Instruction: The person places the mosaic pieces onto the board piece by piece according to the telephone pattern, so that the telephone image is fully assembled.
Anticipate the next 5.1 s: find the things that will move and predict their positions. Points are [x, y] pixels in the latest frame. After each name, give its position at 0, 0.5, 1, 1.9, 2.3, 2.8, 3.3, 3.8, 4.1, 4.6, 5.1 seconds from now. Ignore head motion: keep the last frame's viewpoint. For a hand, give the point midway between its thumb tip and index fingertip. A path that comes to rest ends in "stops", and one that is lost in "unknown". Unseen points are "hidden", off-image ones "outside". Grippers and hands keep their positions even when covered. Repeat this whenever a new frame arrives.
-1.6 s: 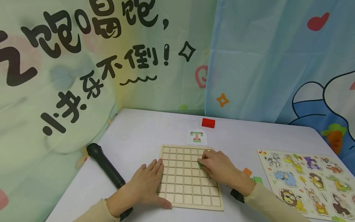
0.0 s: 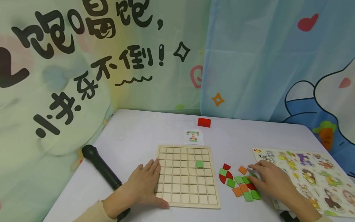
red quarter-circle tile: [229, 175] [229, 175] [229, 175] [229, 174] [228, 173] [227, 174] [227, 172] [220, 165] [205, 158] [197, 156] [198, 156]
right hand: [249, 172] [241, 170] [229, 166] [229, 174] [228, 173] [227, 175] [227, 173] [221, 166] [207, 159] [199, 157] [200, 157]

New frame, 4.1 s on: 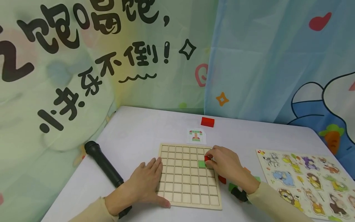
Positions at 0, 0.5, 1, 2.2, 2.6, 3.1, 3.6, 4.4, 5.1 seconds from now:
red quarter-circle tile: [207, 158] [200, 156] stops
green square tile: [224, 172] [224, 172] [224, 172] [224, 172] [222, 172] [220, 171] [220, 171] [200, 158] [193, 156]
right hand: [210, 159] [202, 157] [203, 157] [226, 169] [225, 172] [222, 171] [222, 171] [203, 158] [197, 159]

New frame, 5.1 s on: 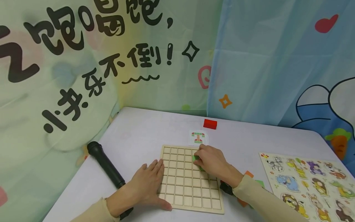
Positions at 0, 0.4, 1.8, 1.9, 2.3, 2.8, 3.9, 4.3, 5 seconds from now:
green square tile: [260, 184] hidden [260, 183] [260, 183] [260, 183] [251, 175] [189, 157] stops
right hand: [199, 161] [203, 159] [259, 183] [259, 183] [259, 183] [251, 176] [194, 160] [192, 159] [218, 160]

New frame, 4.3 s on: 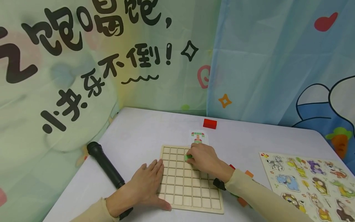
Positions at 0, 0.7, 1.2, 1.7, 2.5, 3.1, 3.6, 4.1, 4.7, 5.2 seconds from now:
green square tile: [243, 184] [243, 184] [243, 184] [243, 183] [244, 183] [208, 163] [181, 155] stops
right hand: [191, 159] [217, 160] [244, 183] [242, 184] [241, 183] [209, 164] [185, 158] [183, 158] [186, 158] [209, 157]

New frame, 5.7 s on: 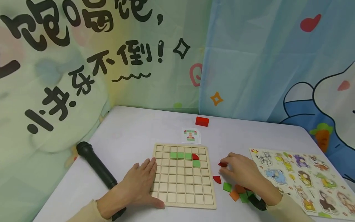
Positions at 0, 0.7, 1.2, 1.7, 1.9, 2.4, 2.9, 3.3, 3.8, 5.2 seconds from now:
red quarter-circle tile: [217, 179] [217, 179] [218, 178] [219, 177] [219, 177] [219, 177] [217, 175] [196, 162] [171, 154] [165, 154]
right hand: [223, 167] [219, 178] [221, 178] [221, 177] [220, 176] [221, 177] [218, 174] [198, 164] [175, 156] [169, 156]

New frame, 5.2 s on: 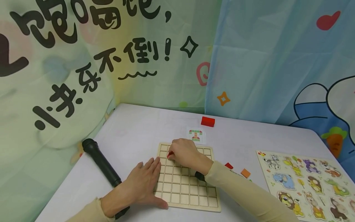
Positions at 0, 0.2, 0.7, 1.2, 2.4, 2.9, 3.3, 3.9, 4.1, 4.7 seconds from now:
green square tile: hidden hidden hidden [249, 184] [248, 183] [245, 182] [224, 172] [182, 160] [175, 161] [169, 162]
right hand: [174, 156] [174, 155] [197, 150] [234, 164] [248, 182] [246, 182] [225, 172] [187, 162] [180, 162] [175, 162]

